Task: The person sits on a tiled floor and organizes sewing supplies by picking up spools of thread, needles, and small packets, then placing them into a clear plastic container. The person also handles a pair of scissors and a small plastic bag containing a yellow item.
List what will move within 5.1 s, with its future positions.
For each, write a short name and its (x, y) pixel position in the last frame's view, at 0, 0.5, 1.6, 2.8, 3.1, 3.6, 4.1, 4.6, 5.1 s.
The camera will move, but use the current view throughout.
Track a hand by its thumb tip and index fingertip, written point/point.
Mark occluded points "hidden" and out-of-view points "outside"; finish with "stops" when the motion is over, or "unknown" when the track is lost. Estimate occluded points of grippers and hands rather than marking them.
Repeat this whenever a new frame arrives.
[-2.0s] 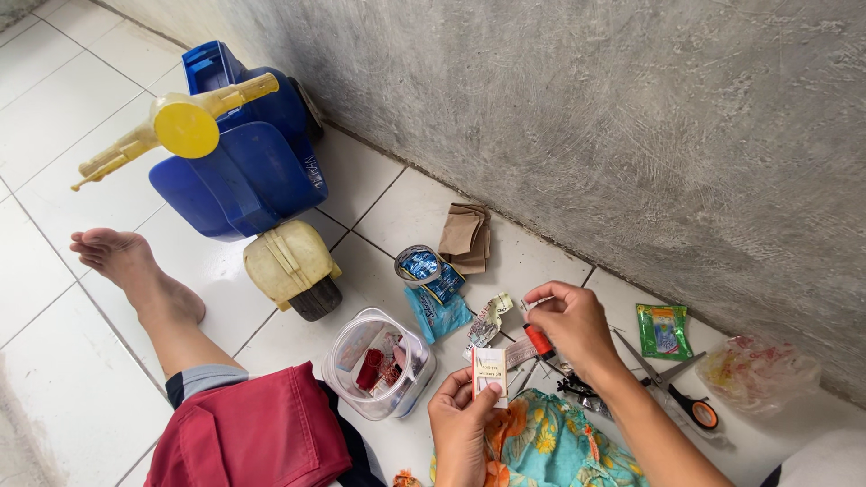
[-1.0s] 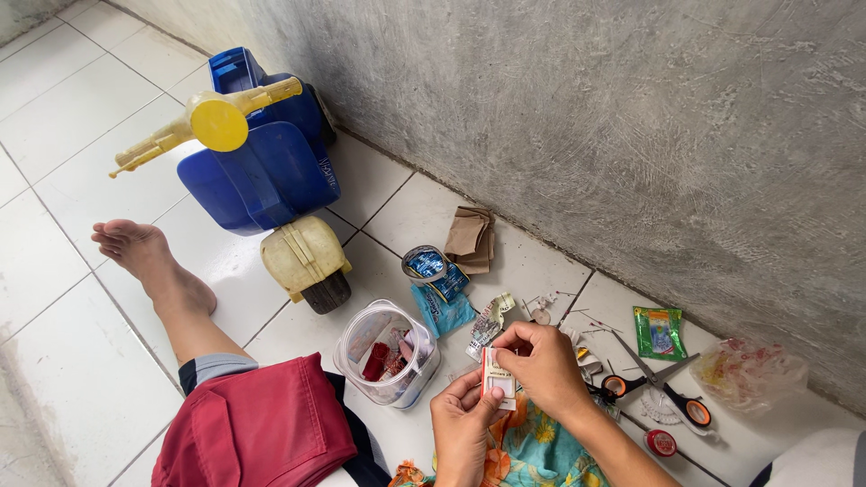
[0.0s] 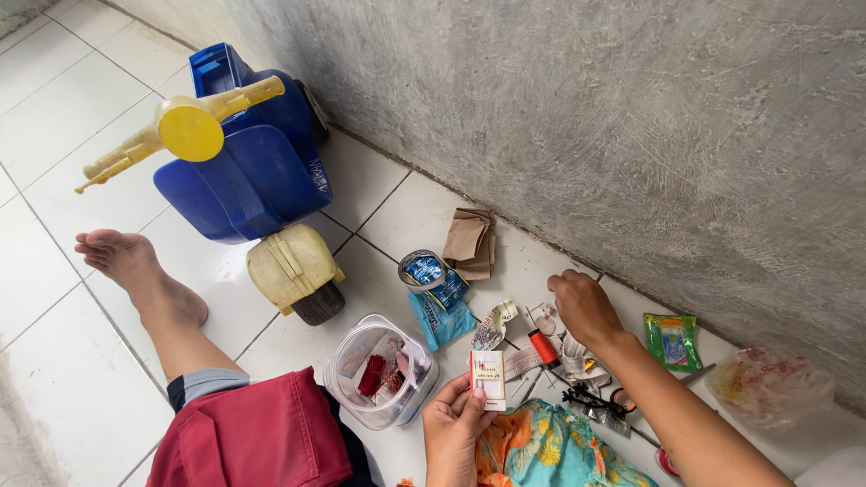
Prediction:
left hand: (481, 389)/(480, 373) (476, 388)/(479, 373) (476, 391)/(481, 376) (469, 379)/(471, 365) (469, 375)/(472, 361) (471, 381)/(473, 366) (473, 383)/(475, 366) stops
right hand: (565, 292)/(554, 289) (490, 353)/(480, 329) (492, 361)/(471, 334) (524, 301)/(518, 301) (515, 297)/(512, 287) (506, 339)/(496, 339) (486, 349)/(479, 346) (483, 349)/(479, 344) (491, 348)/(487, 349)

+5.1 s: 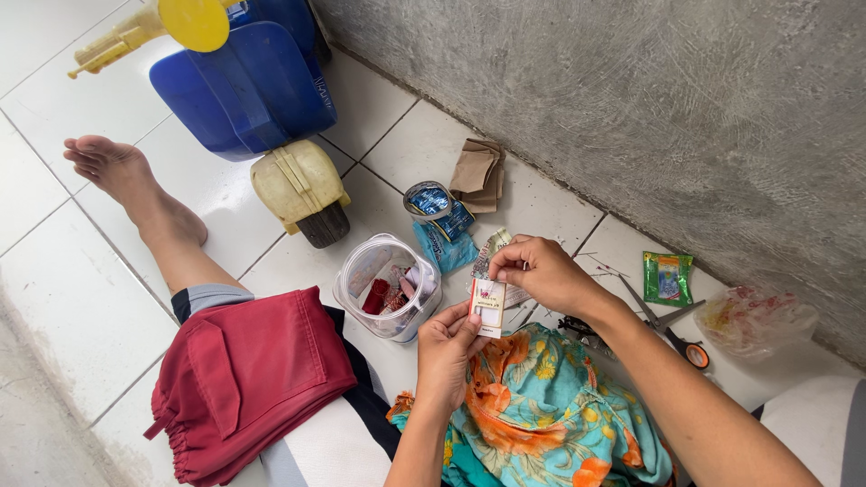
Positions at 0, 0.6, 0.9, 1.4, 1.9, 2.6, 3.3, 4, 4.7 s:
right hand: (496, 277)/(492, 279) (500, 275)/(491, 276) (499, 276)/(488, 275) (510, 279)/(488, 278) (509, 287)/(489, 284) (504, 300)/(495, 300) (587, 255)/(574, 256) (507, 273)/(504, 260) (504, 280)/(501, 272)

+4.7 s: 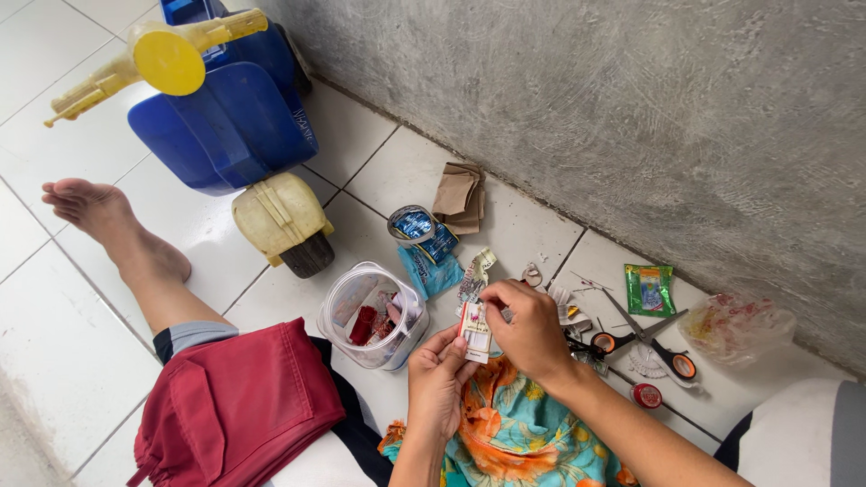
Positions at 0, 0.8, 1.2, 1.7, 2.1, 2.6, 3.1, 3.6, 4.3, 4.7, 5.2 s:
sewing pin: hidden (584, 280) (585, 275) (583, 276) (497, 294) (489, 311) (487, 318) (483, 318) hidden hidden hidden
sewing pin: hidden hidden hidden hidden (583, 279) (583, 279) (583, 279) (583, 279) (582, 276) (500, 293) (490, 317)
right hand: (487, 304)/(484, 296) (611, 300)/(615, 292) (601, 279)/(602, 281) (594, 282)/(600, 282) (507, 309)/(506, 307) (494, 313)/(494, 314) (490, 318)/(493, 319) (489, 324)/(487, 313) (581, 280)/(583, 280) (522, 320)/(511, 311) (517, 329)/(499, 321)

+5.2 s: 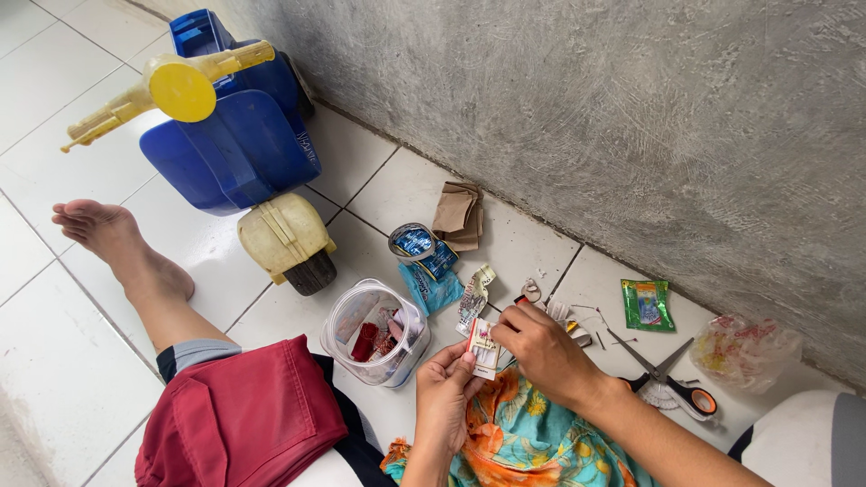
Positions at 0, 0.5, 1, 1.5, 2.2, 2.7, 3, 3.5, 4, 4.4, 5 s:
sewing pin: (585, 307) (583, 306) (581, 306) (501, 309) (503, 326) (501, 329) (507, 327) (492, 338) hidden hidden hidden
right hand: (515, 343)/(498, 335) (552, 312)/(546, 306) (594, 307)/(592, 299) (503, 329)/(504, 313) (503, 328)/(510, 325) (503, 330)/(511, 330) (509, 328)/(516, 327) (497, 344)/(497, 335) (586, 307)/(589, 295) (583, 311)/(562, 280) (561, 326)/(549, 307)

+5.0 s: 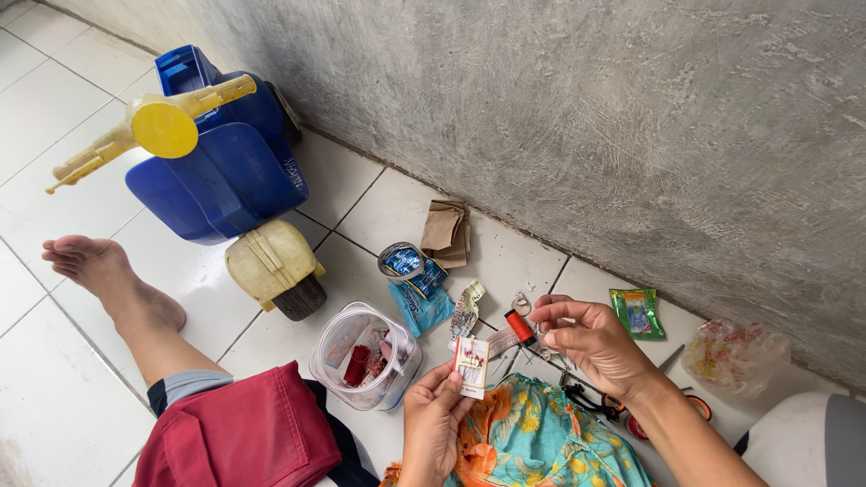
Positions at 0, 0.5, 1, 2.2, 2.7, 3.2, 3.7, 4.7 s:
crumpled white elastic strip: (550, 331) (550, 331) (550, 331) (550, 331) (550, 331) (550, 331) (550, 331) (585, 277)
right hand: (550, 340)/(538, 321) (537, 345)/(535, 334) (585, 308)/(583, 303) (577, 349)/(571, 343) (527, 358)/(506, 355) (528, 367)/(507, 364) (518, 368)/(494, 364) (583, 286)/(586, 287)

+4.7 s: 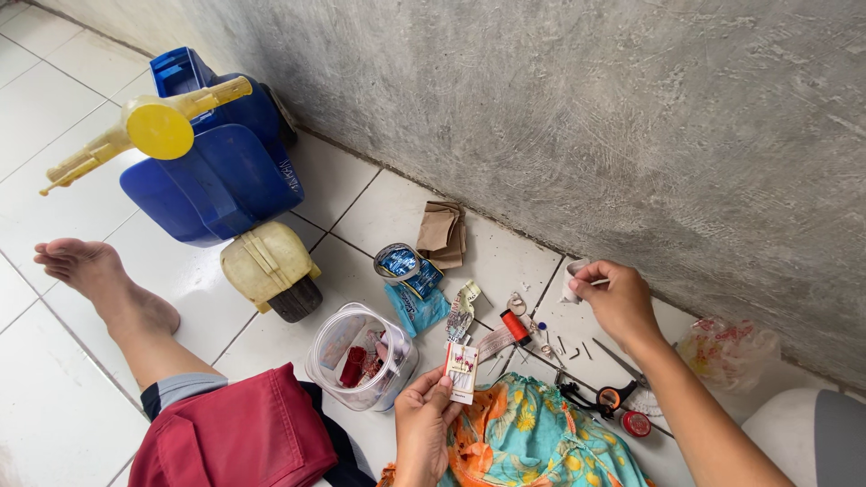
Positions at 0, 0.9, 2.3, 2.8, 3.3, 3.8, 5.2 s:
right hand: (572, 289)/(575, 289) (532, 355)/(530, 347) (507, 368)/(480, 363) (498, 361)/(475, 363) (496, 357)/(480, 354) (506, 361)/(501, 360) (494, 362)/(482, 359)

